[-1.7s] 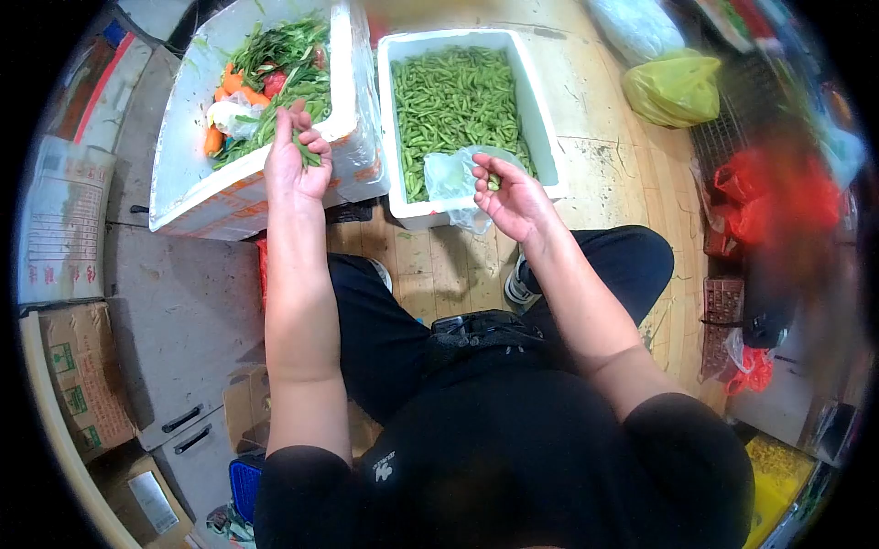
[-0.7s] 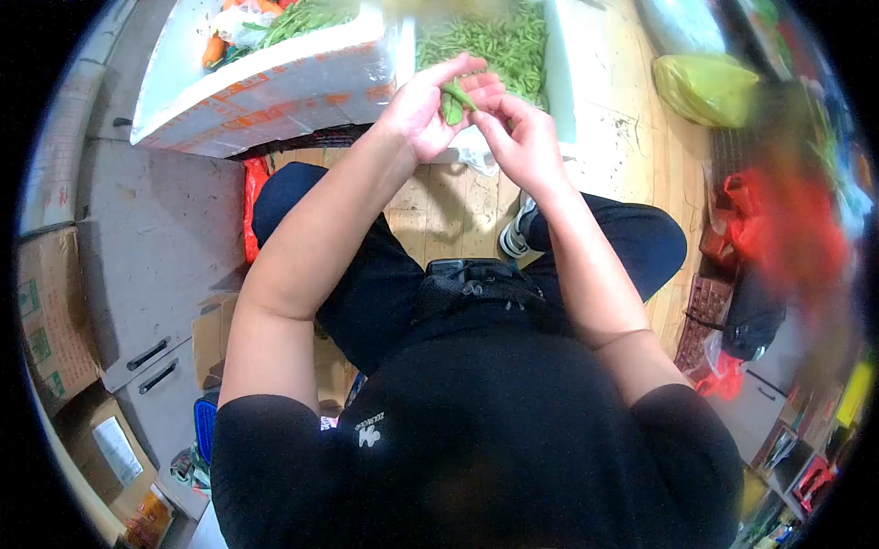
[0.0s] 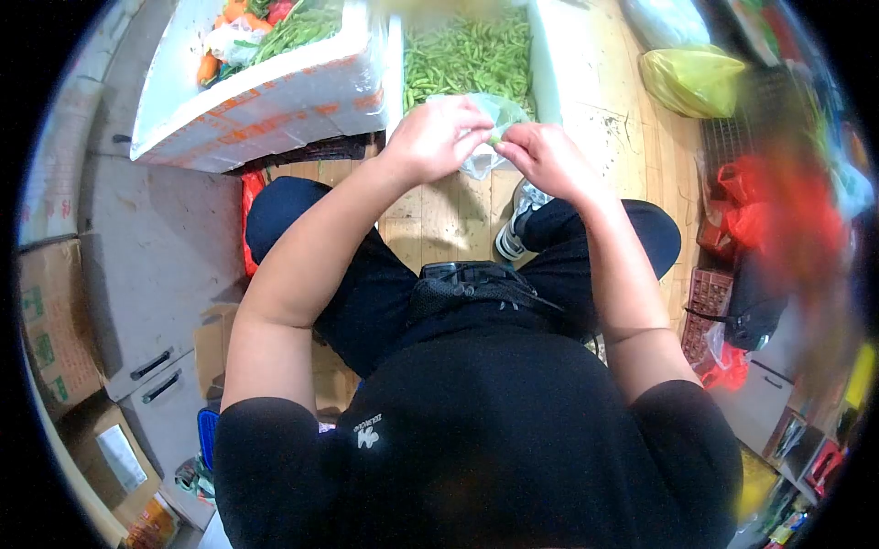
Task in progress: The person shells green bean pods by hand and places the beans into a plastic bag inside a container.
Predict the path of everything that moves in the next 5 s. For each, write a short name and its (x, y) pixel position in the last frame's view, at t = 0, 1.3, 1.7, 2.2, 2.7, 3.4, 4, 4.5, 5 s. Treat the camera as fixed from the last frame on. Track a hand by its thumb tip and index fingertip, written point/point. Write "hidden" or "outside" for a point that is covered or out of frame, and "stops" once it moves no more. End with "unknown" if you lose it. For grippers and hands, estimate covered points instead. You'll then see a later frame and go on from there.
green bean pod: (493, 139) (477, 167) hidden hidden hidden (500, 167) (495, 133) (494, 128) (507, 110)
left hand: (484, 138)/(487, 120) (465, 166)/(459, 170) (488, 144)/(482, 162) (477, 111)/(478, 138) (480, 147)/(473, 169) (498, 172)/(489, 185) (487, 139)/(484, 156) (487, 137)/(487, 150) (481, 127)/(492, 121)
right hand: (501, 148)/(515, 152) (486, 177)/(492, 173) (498, 154)/(507, 152) (483, 124)/(476, 138) (490, 152)/(481, 172) (507, 170)/(513, 190) (498, 139)/(493, 129) (504, 129)/(492, 130) (514, 121)/(509, 121)

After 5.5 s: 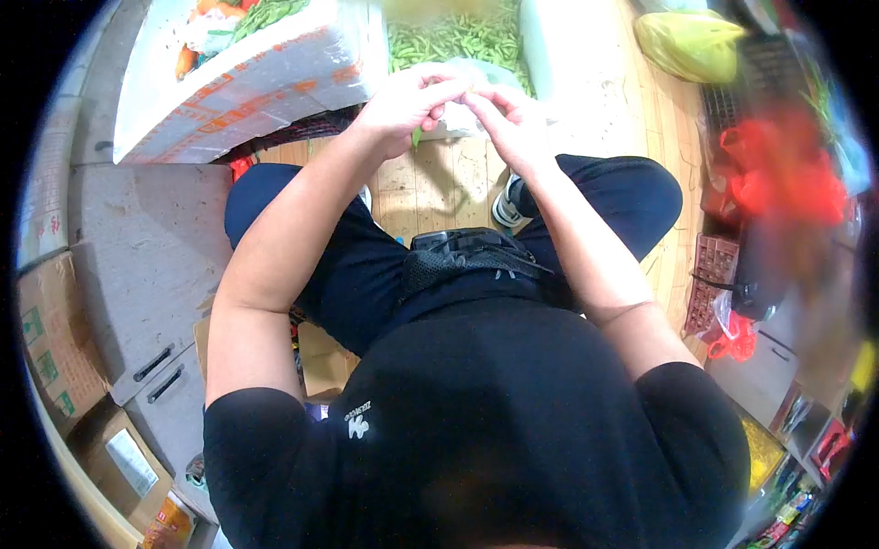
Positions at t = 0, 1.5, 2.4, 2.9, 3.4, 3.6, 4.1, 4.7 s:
green bean pod: hidden hidden (435, 69) (471, 86) (506, 106) (430, 53) outside (450, 13)
green bean pod: (416, 136) (415, 130) (391, 123) (394, 148) (463, 158) (400, 102) (271, 24) (416, 51)
handful of shelled beans: hidden hidden hidden hidden hidden (567, 119) (534, 112) (511, 23)
left hand: (465, 84)/(466, 88) (453, 76)/(455, 80) (425, 65)/(429, 71) (429, 77)/(432, 92) (498, 91)/(492, 106) (413, 33)/(416, 47) outside (448, 8)/(445, 9)
right hand: (468, 102)/(466, 98) (458, 92)/(457, 86) (443, 70)/(445, 64) (439, 94)/(436, 79) (524, 83)/(521, 73) (572, 98)/(567, 101) (544, 95)/(531, 89) (515, 11)/(496, 5)

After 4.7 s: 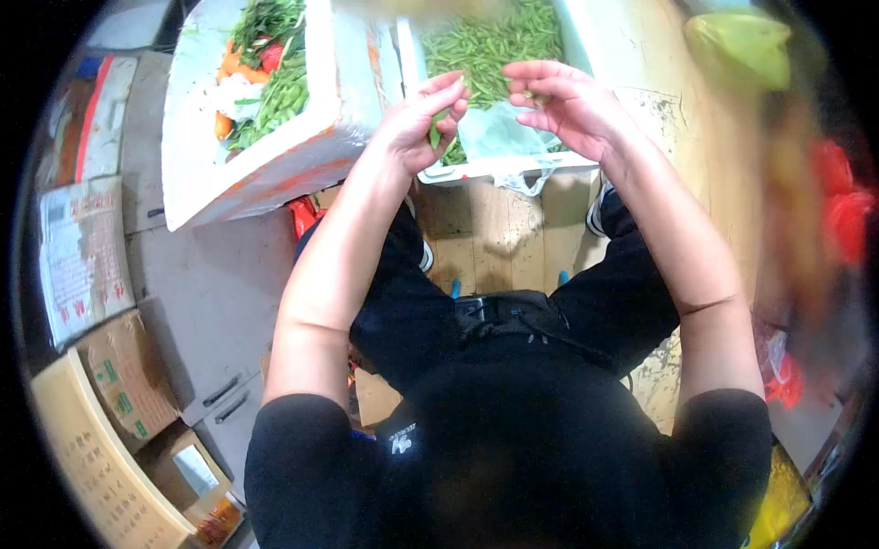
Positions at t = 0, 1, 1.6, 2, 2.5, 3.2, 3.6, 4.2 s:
green bean pod: (464, 82) (492, 84) (483, 92) (479, 84) (497, 82) (465, 115) (455, 103) (461, 102)
green bean pod: (434, 135) (453, 144) (454, 140) (456, 142) (457, 144) (451, 146) (443, 142) (444, 149)
left hand: (458, 81)/(460, 74) (480, 87)/(481, 86) (476, 86)/(475, 80) (481, 96)/(473, 80) (484, 99)/(483, 87) (461, 95)/(465, 95) (448, 92)/(451, 94) (453, 96)/(445, 90)
right hand: (532, 79)/(510, 73) (500, 83)/(503, 85) (486, 85)/(482, 93) (487, 84)/(491, 93) (518, 66)/(516, 72) (472, 104)/(474, 100) (463, 99)/(461, 90) (469, 107)/(466, 94)

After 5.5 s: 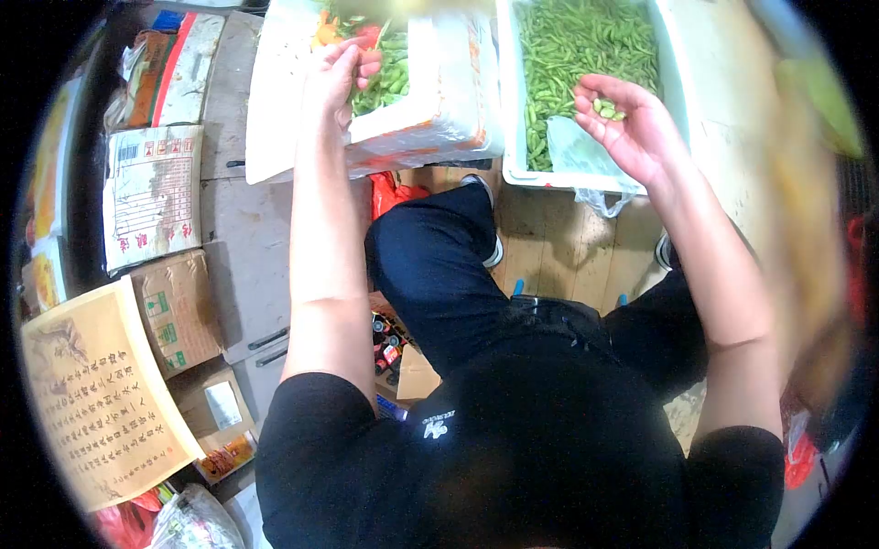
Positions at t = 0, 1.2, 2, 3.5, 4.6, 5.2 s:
green bean pod: hidden (567, 134) (542, 101) (565, 85) (562, 99) (563, 114)
left hand: (353, 46)/(362, 39) (557, 134)/(558, 134) (534, 87)/(552, 99) (570, 103)/(577, 97) (564, 113)/(577, 121) (556, 115)/(572, 128)
right hand: (609, 84)/(583, 79) (576, 138)/(581, 139) (591, 112)/(590, 106) (576, 91)/(569, 84) (579, 95)/(575, 102) (570, 109)/(556, 93)

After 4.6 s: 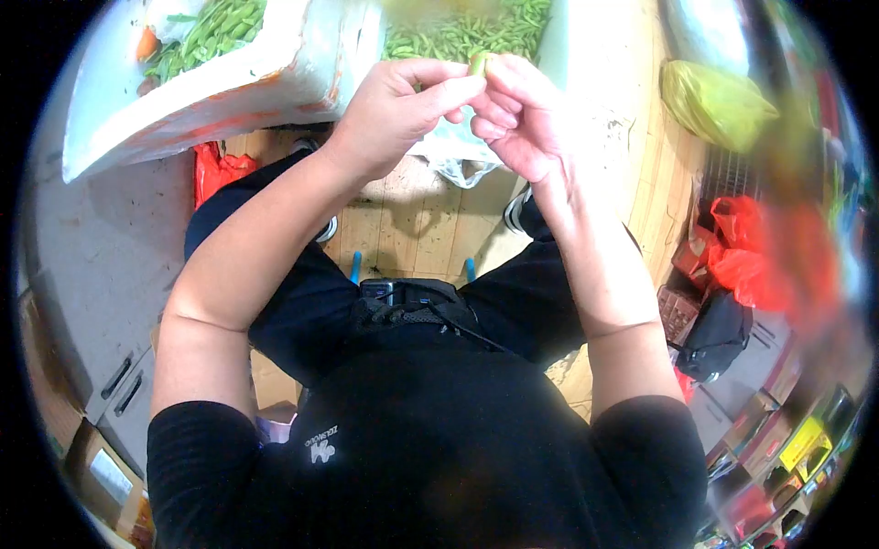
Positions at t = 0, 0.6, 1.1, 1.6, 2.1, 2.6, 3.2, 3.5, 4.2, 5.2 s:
green bean pod: (478, 65) (470, 82) (472, 104) (459, 109) (458, 88) (442, 66) (455, 65) (457, 74) (461, 76) hidden
green bean pod: hidden hidden (407, 150) (398, 150) (399, 138) (389, 126) (400, 130) (400, 138) hidden hidden
handful of shelled beans: hidden (514, 83) (514, 101) (521, 101) (527, 100) hidden hidden hidden hidden (630, 89)
left hand: (481, 83)/(488, 94) (461, 82)/(474, 101) (459, 95)/(468, 120) (453, 89)/(455, 110) (451, 79)/(464, 91) (428, 56)/(440, 62) (442, 69)/(448, 67) (444, 75)/(449, 80) (447, 70)/(452, 76) (482, 168)/(481, 141)
right hand: (500, 64)/(492, 71) (486, 80)/(468, 55) (492, 109)/(459, 80) (485, 106)/(470, 87) (528, 63)/(506, 64) (464, 88)/(458, 76) (473, 75)/(471, 82) (454, 91)/(460, 93) (473, 99)/(455, 88) (615, 46)/(603, 37)

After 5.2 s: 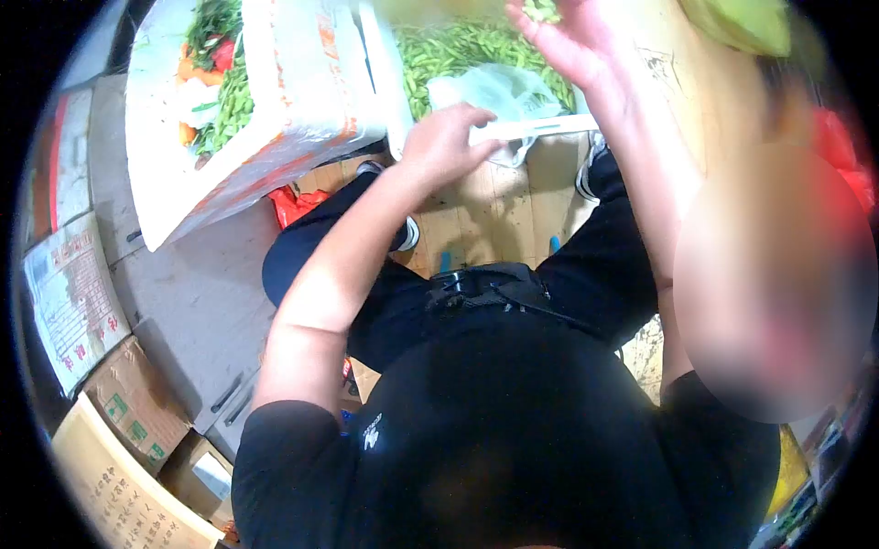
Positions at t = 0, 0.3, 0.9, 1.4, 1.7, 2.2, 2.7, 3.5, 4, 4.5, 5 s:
translucent plastic bag: (497, 99) (497, 98) (447, 99) (421, 106) (420, 118) (434, 127) (457, 110) stops
green bean pod: hidden hidden hidden (369, 158) (370, 167) (370, 183) (407, 127) (439, 87) (411, 63) (457, 32) (411, 67)
handful of shelled beans: (541, 10) (510, 54) (473, 110) (423, 113) (423, 113) hidden hidden hidden hidden hidden hidden
left hand: (497, 144)/(490, 119) (499, 149)/(505, 146) (412, 98)/(420, 103) (391, 94)/(407, 86) (395, 107)/(408, 101) (338, 114)/(369, 101) (371, 86)/(393, 70) (437, 88)/(448, 99) (392, 64)/(413, 79) (423, 77)/(441, 63) (421, 83)/(425, 71)
right hand: outside outside (470, 91)/(460, 93) (451, 74)/(454, 77) (441, 86)/(444, 80) (404, 93)/(399, 92) (437, 133)/(421, 119) (453, 88)/(451, 82) (428, 68)/(428, 59) (457, 44)/(448, 37) (425, 74)/(410, 60)

